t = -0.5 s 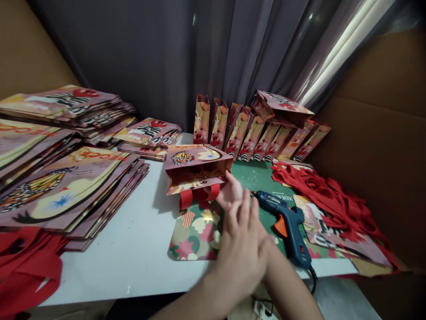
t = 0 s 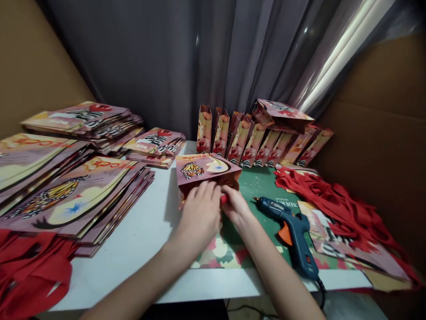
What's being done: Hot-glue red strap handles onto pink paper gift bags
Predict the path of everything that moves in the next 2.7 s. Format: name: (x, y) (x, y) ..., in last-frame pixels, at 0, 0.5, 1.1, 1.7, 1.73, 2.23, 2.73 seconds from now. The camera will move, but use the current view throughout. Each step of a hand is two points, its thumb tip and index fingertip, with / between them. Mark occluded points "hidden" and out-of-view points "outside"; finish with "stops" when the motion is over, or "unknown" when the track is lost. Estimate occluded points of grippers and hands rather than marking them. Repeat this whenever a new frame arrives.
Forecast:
pink butterfly gift bag with red strap handle: (206, 172) (202, 173) (206, 167) (205, 164) (205, 164) (204, 162) (190, 162)
left hand: (218, 209)/(226, 193) (201, 200)/(209, 194) (193, 190)/(199, 192) (188, 184)/(193, 186) (187, 183)/(193, 185) (188, 184)/(187, 186) (179, 186)/(183, 187)
right hand: (217, 188)/(220, 187) (222, 186)/(221, 185) (231, 181)/(228, 177) (230, 178)/(225, 183) (230, 178)/(227, 183) (226, 174)/(232, 190) (228, 182)/(222, 174)

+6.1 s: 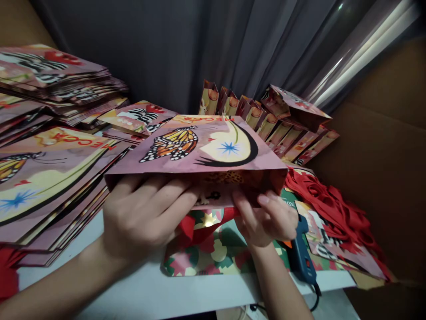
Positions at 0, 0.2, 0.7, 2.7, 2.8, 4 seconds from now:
left hand: (190, 199)/(200, 191) (192, 189)/(202, 185) (185, 187)/(196, 180) (177, 174)/(181, 179) (180, 176)/(189, 174) (185, 186)/(195, 188)

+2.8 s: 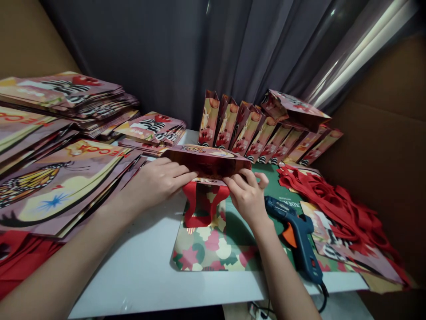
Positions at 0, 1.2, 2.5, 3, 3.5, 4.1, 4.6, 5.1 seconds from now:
pink butterfly gift bag with red strap handle: (207, 160) (200, 164) (196, 166) (189, 167) (191, 166) (201, 161) (199, 159) (199, 163)
left hand: (186, 178)/(194, 176) (191, 187)/(200, 189) (203, 206)/(223, 202) unknown
right hand: (230, 181)/(225, 181) (217, 187)/(213, 188) (212, 189)/(209, 189) (205, 195)/(200, 191) (208, 189)/(208, 192) (216, 187)/(215, 190) (216, 186)/(212, 184) (217, 186)/(214, 190)

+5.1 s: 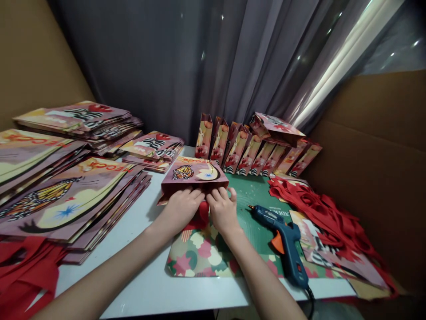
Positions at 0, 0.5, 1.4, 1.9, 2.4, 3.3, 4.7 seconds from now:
pink butterfly gift bag with red strap handle: (194, 176) (192, 177) (185, 175) (185, 173) (183, 176) (178, 179) (193, 181)
left hand: (196, 201)/(201, 199) (191, 202)/(201, 193) (185, 198)/(188, 192) (184, 197)/(192, 189) (184, 202)/(192, 193) (191, 207)/(205, 205) (213, 204)/(220, 201)
right hand: (210, 196)/(208, 200) (207, 197)/(204, 198) (222, 195)/(212, 185) (228, 192)/(220, 180) (206, 199)/(211, 195) (207, 197)/(210, 190) (216, 201)/(216, 195)

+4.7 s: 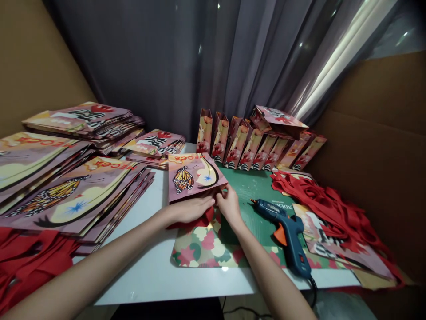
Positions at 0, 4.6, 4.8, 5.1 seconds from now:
pink butterfly gift bag with red strap handle: (194, 177) (176, 183) (177, 182) (182, 181)
right hand: (218, 195)/(217, 190) (216, 188)/(217, 184) (217, 188)/(218, 183) (219, 186)/(222, 183)

